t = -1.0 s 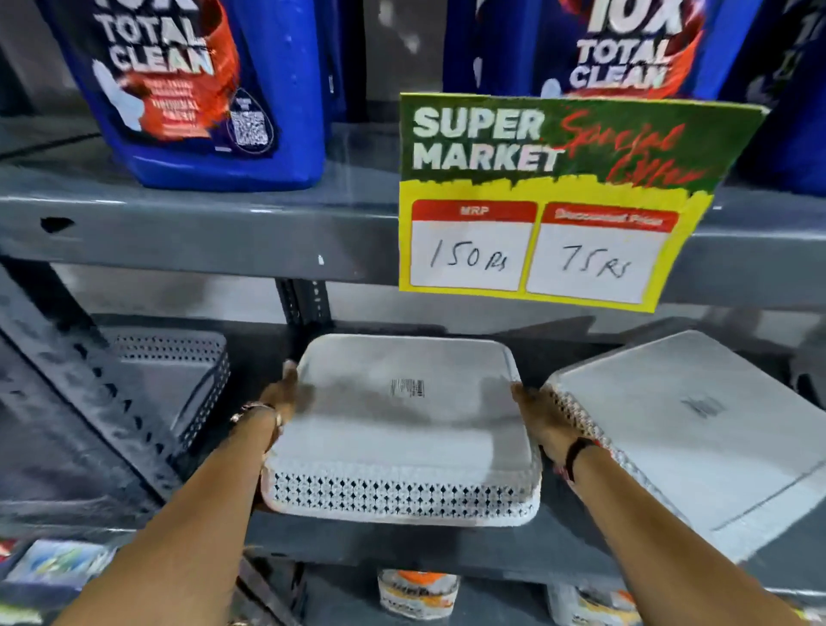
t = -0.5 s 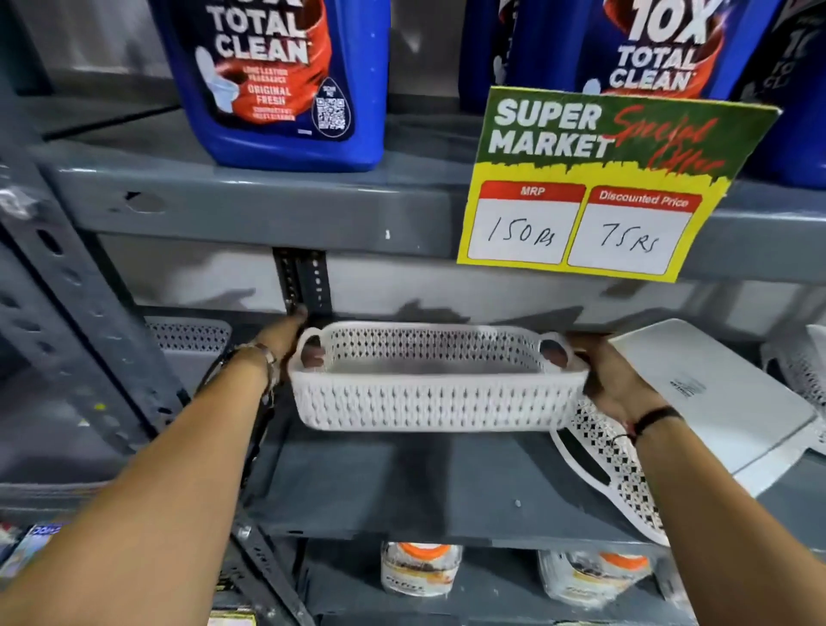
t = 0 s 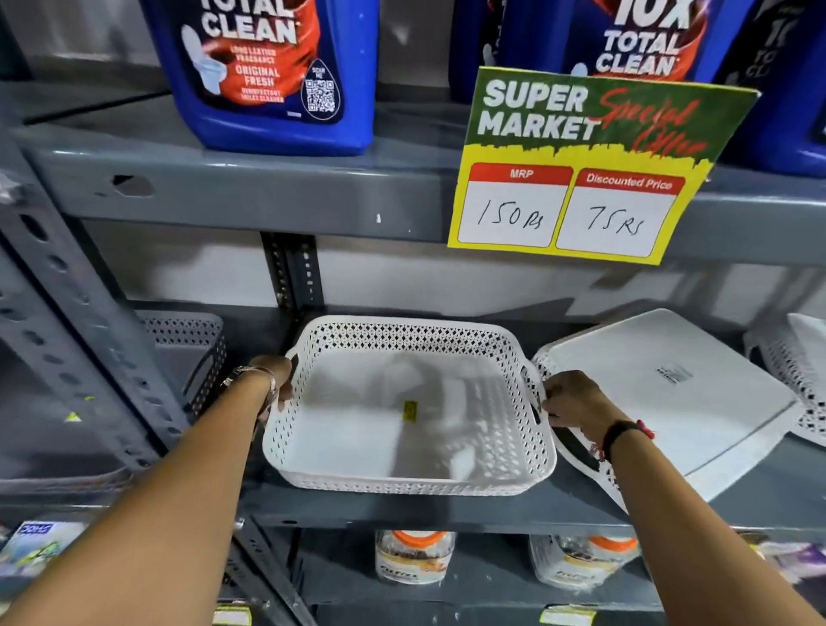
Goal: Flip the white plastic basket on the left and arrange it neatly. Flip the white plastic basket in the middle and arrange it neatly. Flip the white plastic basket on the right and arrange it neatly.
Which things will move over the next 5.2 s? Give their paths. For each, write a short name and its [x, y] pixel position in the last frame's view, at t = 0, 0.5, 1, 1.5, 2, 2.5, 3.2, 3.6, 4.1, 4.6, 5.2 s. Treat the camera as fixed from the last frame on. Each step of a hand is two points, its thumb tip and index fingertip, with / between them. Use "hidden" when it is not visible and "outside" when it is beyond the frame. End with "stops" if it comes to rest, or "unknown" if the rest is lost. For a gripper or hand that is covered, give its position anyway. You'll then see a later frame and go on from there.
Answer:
white perforated plastic basket: [408, 407] [417, 407] [436, 406] [436, 406] [436, 406] [436, 406] [436, 406] [436, 406] [436, 406] [436, 406] [449, 408]
white perforated plastic basket: [671, 400] [671, 413] [676, 406] [704, 350] [681, 405] [656, 421] [618, 414] [618, 414] [618, 414] [618, 414] [644, 419]
white perforated plastic basket: [795, 374] [795, 374] [795, 374] [795, 374] [795, 374] [795, 374] [764, 417] [773, 381] [792, 413] [817, 435] outside
left hand: [275, 369]/[289, 389] [393, 324]/[373, 323] [596, 368]/[556, 407] [565, 294]/[546, 315] [571, 379]/[588, 390] [553, 386]/[533, 386] outside/[796, 336] [791, 309]/[766, 325] [814, 374]/outside outside [583, 369]/[540, 338]
right hand: [551, 403]/[539, 405] [630, 320]/[628, 336] [733, 342]/[721, 352] outside/[803, 306] [802, 418]/[819, 425] [788, 426]/[800, 432] outside unknown

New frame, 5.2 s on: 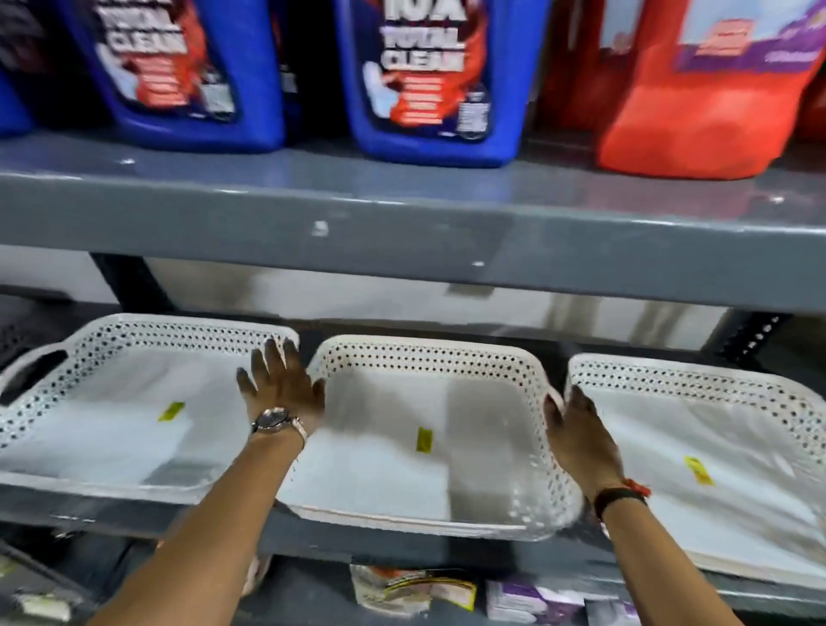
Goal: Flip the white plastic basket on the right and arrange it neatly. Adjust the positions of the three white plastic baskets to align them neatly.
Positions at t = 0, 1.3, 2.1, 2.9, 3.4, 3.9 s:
white perforated plastic basket: [145, 407] [181, 376] [152, 409] [144, 412] stops
white perforated plastic basket: [429, 434] [434, 405] [431, 440] stops
white perforated plastic basket: [703, 465] [666, 421] [700, 472] stops
left hand: [318, 374]/[283, 341] [308, 371]/[315, 338] [289, 402]/[299, 361] stops
right hand: [547, 399]/[569, 385] [562, 398]/[555, 360] [573, 436]/[564, 390] stops

